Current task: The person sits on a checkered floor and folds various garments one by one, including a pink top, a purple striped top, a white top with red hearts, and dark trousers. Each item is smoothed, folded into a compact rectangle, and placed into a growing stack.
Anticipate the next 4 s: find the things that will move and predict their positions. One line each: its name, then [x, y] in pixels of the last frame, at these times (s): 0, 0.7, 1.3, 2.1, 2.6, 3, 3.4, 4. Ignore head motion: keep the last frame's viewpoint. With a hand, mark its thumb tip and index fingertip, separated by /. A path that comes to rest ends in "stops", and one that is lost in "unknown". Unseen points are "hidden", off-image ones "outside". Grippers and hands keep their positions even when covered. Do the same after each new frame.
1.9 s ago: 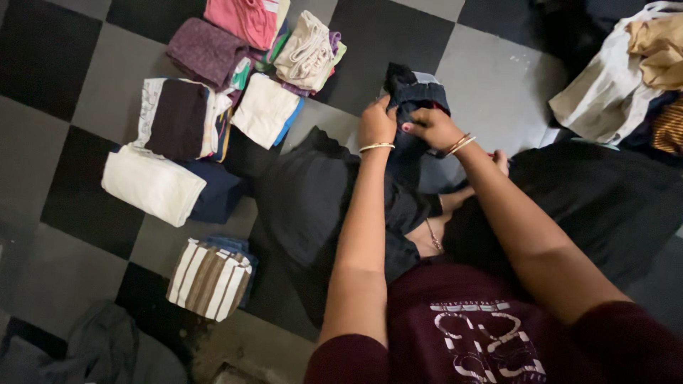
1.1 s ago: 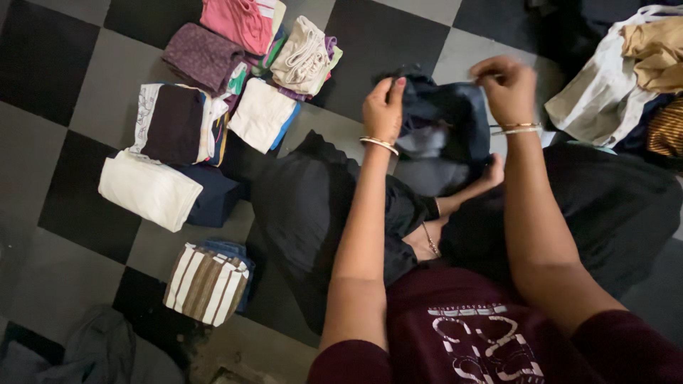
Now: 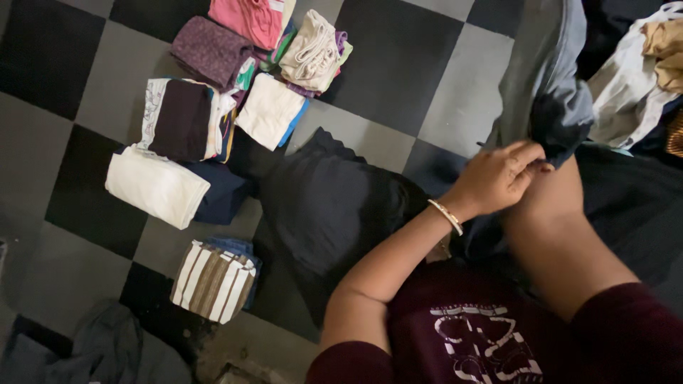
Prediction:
dark blue trousers with red drawstring: [544, 91] [433, 132] [469, 83] [467, 109] [467, 95] [486, 72] [480, 89] [462, 96]
left hand: [542, 166]/[540, 158] [394, 74]/[385, 101] [375, 78]/[372, 77] [429, 115]/[421, 55] [402, 104]/[406, 84] [420, 105]/[430, 84] [442, 113]/[450, 103] [421, 109]/[409, 106]
right hand: [494, 80]/[500, 74] [427, 109]/[428, 102] [652, 43]/[663, 33] [534, 92]/[534, 76] [494, 92]/[507, 86] [541, 70]/[552, 66] [512, 86]/[504, 62] [501, 94]/[511, 78]

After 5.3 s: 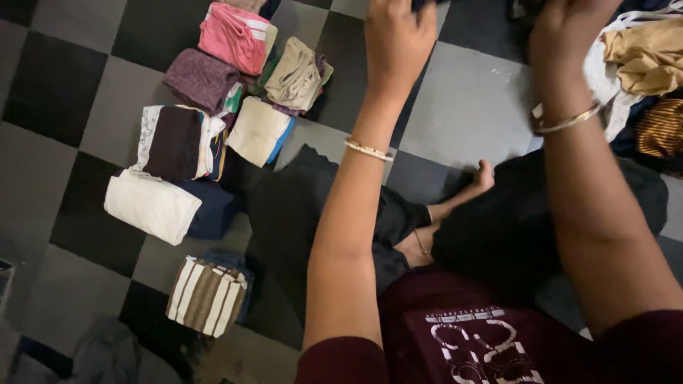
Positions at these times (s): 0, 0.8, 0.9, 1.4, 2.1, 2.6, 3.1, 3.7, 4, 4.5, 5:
dark blue trousers with red drawstring: [427, 5] [422, 98] [430, 109] [425, 121] [424, 120] [421, 114] [429, 118] [427, 134] [428, 132] stops
left hand: [425, 4]/outside [372, 122]/[364, 108] [374, 123]/[359, 109] [399, 163]/[369, 107] [390, 144]/[354, 99] [394, 144]/[357, 99] [392, 156]/[366, 103] [389, 165]/[369, 108] stops
right hand: outside [417, 159]/[408, 153] [450, 117]/[447, 111] [500, 110]/[520, 123] [533, 103]/[532, 95] [509, 106]/[516, 104] [510, 87]/[512, 81] [502, 105]/[499, 91] [500, 101]/[499, 80] [504, 91]/[498, 83] [471, 105]/[481, 95]

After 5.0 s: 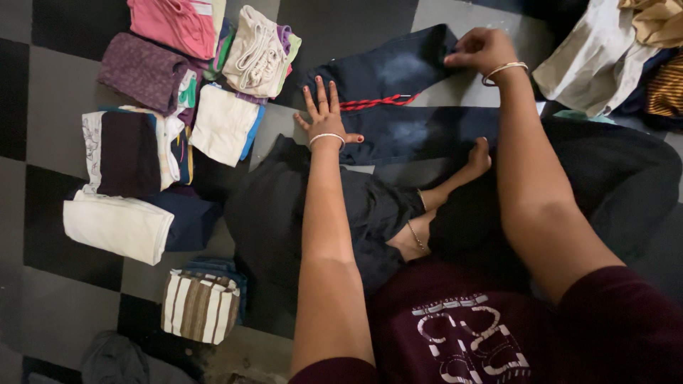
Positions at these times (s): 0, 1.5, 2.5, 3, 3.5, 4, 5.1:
dark blue trousers with red drawstring: [397, 99] [404, 94] [388, 95] [391, 76] [391, 56] [409, 72] [408, 84]
left hand: [364, 142]/[330, 80] [346, 104]/[342, 85] [328, 111]/[299, 116] [324, 99]/[299, 102] [322, 103]/[315, 88] [316, 101]/[310, 93] [340, 88]/[308, 110]
right hand: [449, 63]/[460, 50] [500, 45]/[506, 28] [439, 71]/[429, 63] [472, 105]/[502, 76] [507, 55]/[508, 44] [540, 56]/[556, 50] [475, 59]/[501, 47]

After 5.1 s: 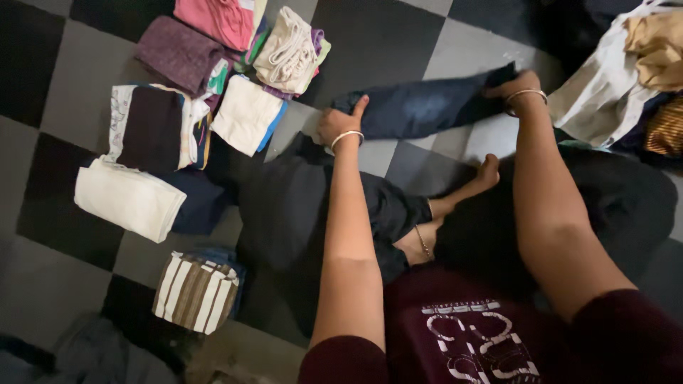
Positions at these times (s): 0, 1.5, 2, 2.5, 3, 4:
dark blue trousers with red drawstring: [427, 107] [455, 85] [424, 106] [440, 119] [434, 108] [434, 109]
left hand: [367, 100]/[333, 117] [333, 52]/[316, 72] [333, 96]/[322, 114] [350, 108]/[344, 111] [428, 156]/[422, 116] [448, 163]/[439, 129]
right hand: [486, 93]/[509, 86] [621, 7]/[621, 43] [508, 83]/[521, 75] [520, 88]/[537, 78] [517, 103]/[539, 112] [523, 112]/[526, 89]

